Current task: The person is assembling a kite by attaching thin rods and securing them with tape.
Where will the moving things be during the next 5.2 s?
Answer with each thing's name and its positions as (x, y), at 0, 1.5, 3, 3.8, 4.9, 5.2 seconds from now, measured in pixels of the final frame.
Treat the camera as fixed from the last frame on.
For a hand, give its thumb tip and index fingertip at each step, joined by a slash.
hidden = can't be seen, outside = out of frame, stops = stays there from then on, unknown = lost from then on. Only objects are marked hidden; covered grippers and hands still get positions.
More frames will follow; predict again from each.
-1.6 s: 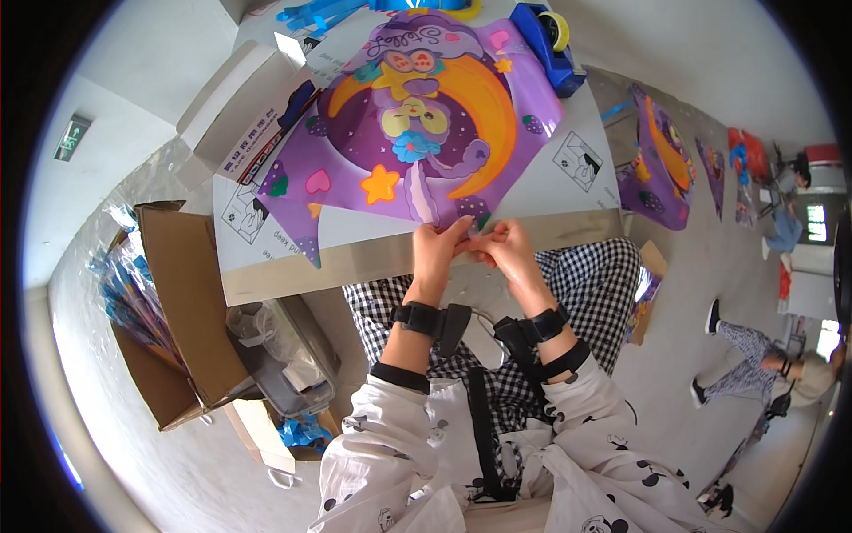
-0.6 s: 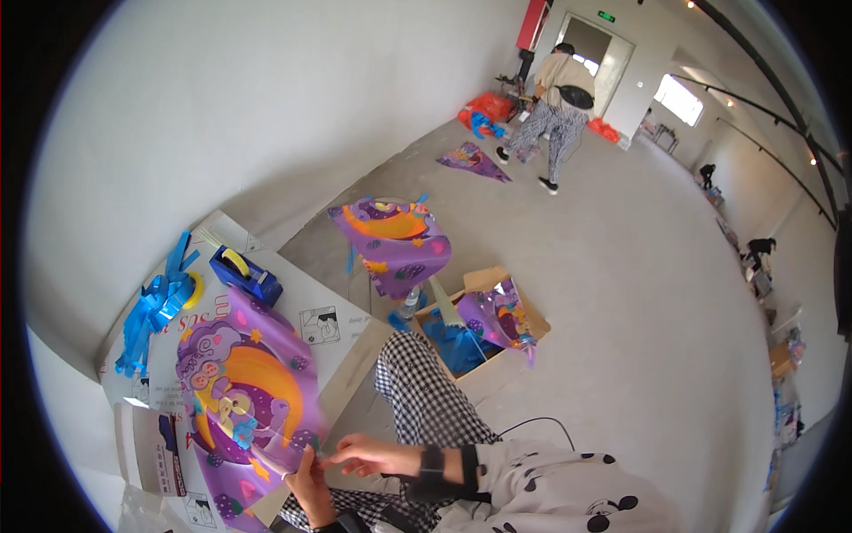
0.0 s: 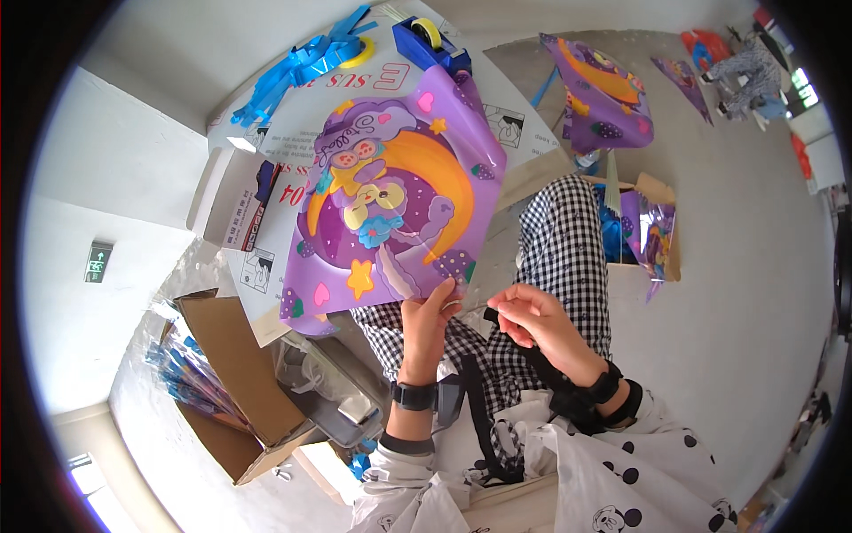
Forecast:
purple cartoon kite sheet: (389, 200) (416, 188) (585, 311) (475, 216) (413, 185) (421, 191)
left hand: (447, 279)/(449, 275) (448, 309)/(441, 308) (174, 527)/(171, 490) (171, 288)/(171, 267) (311, 266)/(320, 264) (315, 266)/(324, 265)
right hand: (504, 305)/(494, 307) (461, 277)/(464, 293) (575, 239)/(589, 199) (591, 86)/(581, 60) (521, 193)/(526, 160) (508, 217)/(502, 183)

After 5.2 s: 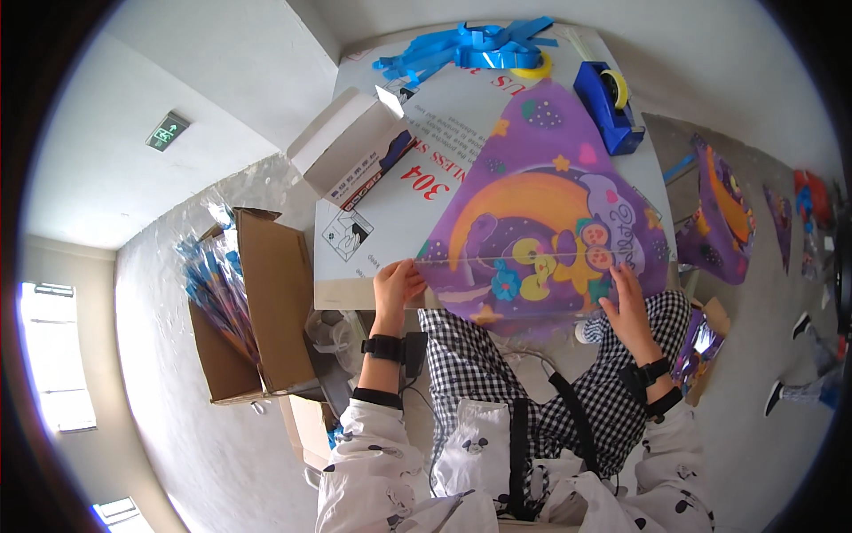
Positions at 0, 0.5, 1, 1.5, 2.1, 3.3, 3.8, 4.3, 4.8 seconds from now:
purple cartoon kite sheet: (546, 240) (526, 232) (522, 225) (524, 234) (532, 222) (529, 221) (523, 221) stops
left hand: (409, 259)/(417, 260) (408, 250)/(397, 239) unknown
right hand: (606, 300)/(615, 268) (589, 299)/(601, 269) (583, 297)/(593, 267) (592, 294)/(596, 266) (592, 264)/(594, 235) (523, 268)/(513, 244) (532, 267)/(525, 246) (620, 272)/(617, 257) (636, 276)/(651, 258)

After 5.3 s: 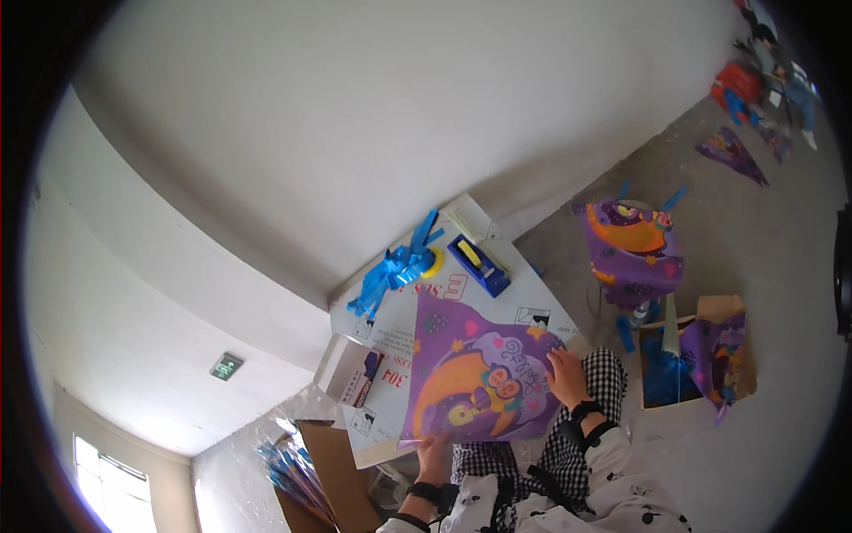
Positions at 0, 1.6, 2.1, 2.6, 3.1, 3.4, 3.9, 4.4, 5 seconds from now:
purple cartoon kite sheet: (477, 376) (444, 397) stops
thin white rod: hidden hidden hidden hidden hidden hidden (514, 263) (531, 366) (496, 387)
thin white rod: hidden hidden hidden hidden hidden hidden (512, 265) (529, 368) (489, 387)
left hand: (445, 431)/(441, 433) (374, 402)/(358, 382) (336, 436)/(330, 422) (356, 384)/(355, 389) (352, 388)/(355, 395) (352, 391)/(354, 397) (357, 388)/(358, 393) (353, 387)/(351, 388) (397, 430)/(397, 430)
right hand: (546, 371)/(549, 352) (562, 304)/(564, 292) (515, 263)/(518, 262) (524, 265)/(527, 266) (517, 266)/(522, 269) (517, 270)/(520, 272) (527, 274)/(531, 279) (553, 411)/(555, 415) (545, 454)/(546, 458)

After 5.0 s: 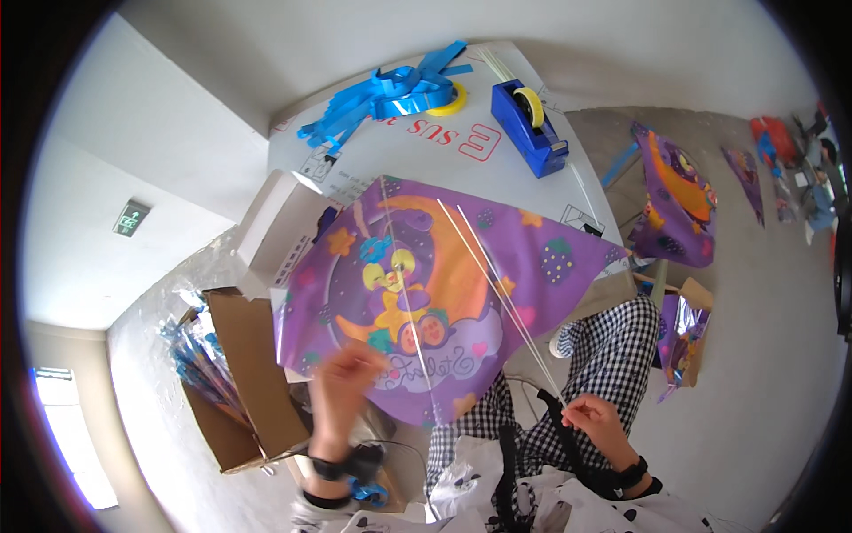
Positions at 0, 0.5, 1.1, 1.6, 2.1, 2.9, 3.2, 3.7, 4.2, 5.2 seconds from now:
thin white rod: (513, 304) (505, 422) (526, 498) (524, 499) (589, 489) (579, 504) (558, 518) (559, 504) stops
thin white rod: (502, 301) (502, 426) (520, 500) (524, 502) (533, 497) stops
left hand: (379, 362)/(381, 364) (527, 448)/(521, 441) (536, 500)/(528, 496) (477, 507)/(479, 496) (487, 490)/(486, 488) (487, 490)/(486, 489) (478, 492)/(491, 487) (478, 487)/(483, 483) (474, 483)/(476, 478) (477, 486)/(479, 485)
right hand: (569, 410)/(567, 413) (591, 459)/(590, 444) (527, 509)/(522, 500) (555, 511)/(560, 502) (558, 502)/(568, 501) (569, 499)/(573, 499) (573, 501)/(577, 506) (566, 496)/(572, 501) stops

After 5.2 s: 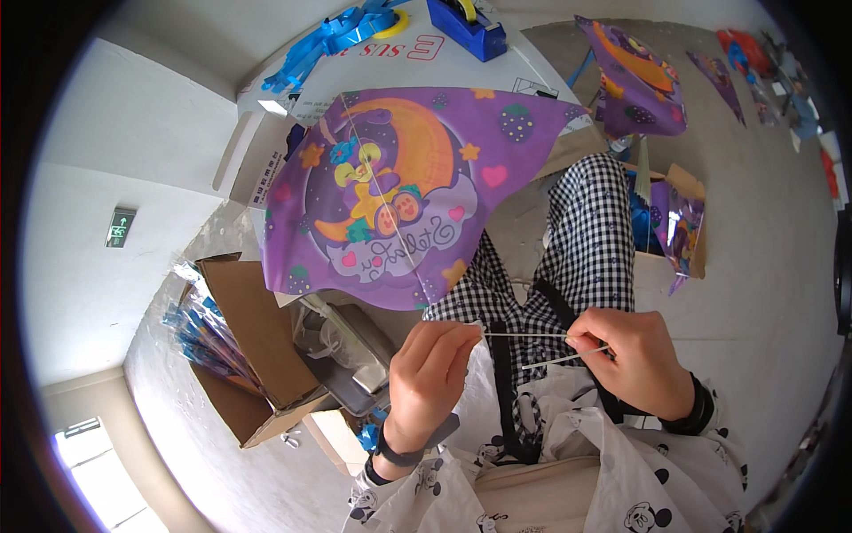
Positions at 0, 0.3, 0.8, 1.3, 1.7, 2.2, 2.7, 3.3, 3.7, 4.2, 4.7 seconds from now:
thin white rod: (579, 354) (567, 376) (583, 324) (587, 308) (572, 312) (554, 293) (514, 311) (516, 321) (517, 339) (515, 323) (517, 324)
thin white rod: (539, 334) (536, 338) (530, 330) (532, 324) (533, 324) (534, 307) (515, 314) (519, 289) (524, 366) (524, 348) (525, 347)
left hand: (471, 337)/(471, 330) (471, 344)/(476, 331) (466, 337)/(466, 322) (478, 338)/(479, 319) (511, 336)/(516, 316) (463, 312)/(460, 295) (448, 301)/(455, 287) (453, 323)/(456, 310) (457, 313)/(463, 301) (468, 315)/(461, 302) (470, 317)/(464, 304)
right hand: (582, 339)/(587, 340) (580, 345)/(587, 348) (561, 337)/(567, 331) (561, 335)/(568, 330) (551, 331)/(561, 327) (556, 319)/(564, 314) (539, 335)/(532, 344) (541, 315)/(528, 323) (540, 353)/(531, 351) (540, 341)/(532, 342) (542, 339)/(533, 342)

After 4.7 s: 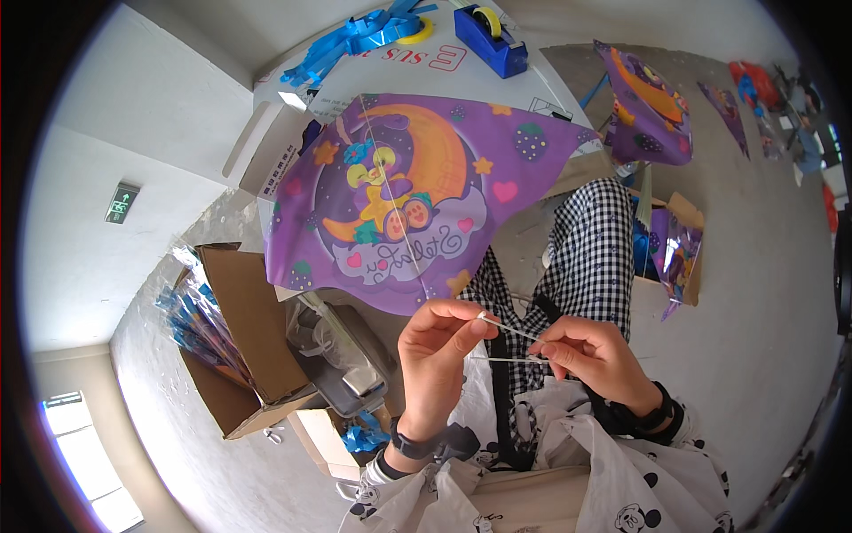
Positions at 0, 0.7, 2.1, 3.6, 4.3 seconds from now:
thin white rod: (522, 334) (530, 336) (499, 122) (494, 110) (508, 132)
thin white rod: (522, 360) (529, 363) (413, 194) stops
left hand: (479, 325)/(474, 312) (489, 335)/(486, 329) (333, 184)/(315, 171) (410, 110)/(417, 114) (467, 199)/(468, 166)
right hand: (544, 350)/(534, 353) (550, 350)/(542, 353) (471, 122)/(472, 124) (467, 115)/(467, 106) (492, 139)/(494, 126)

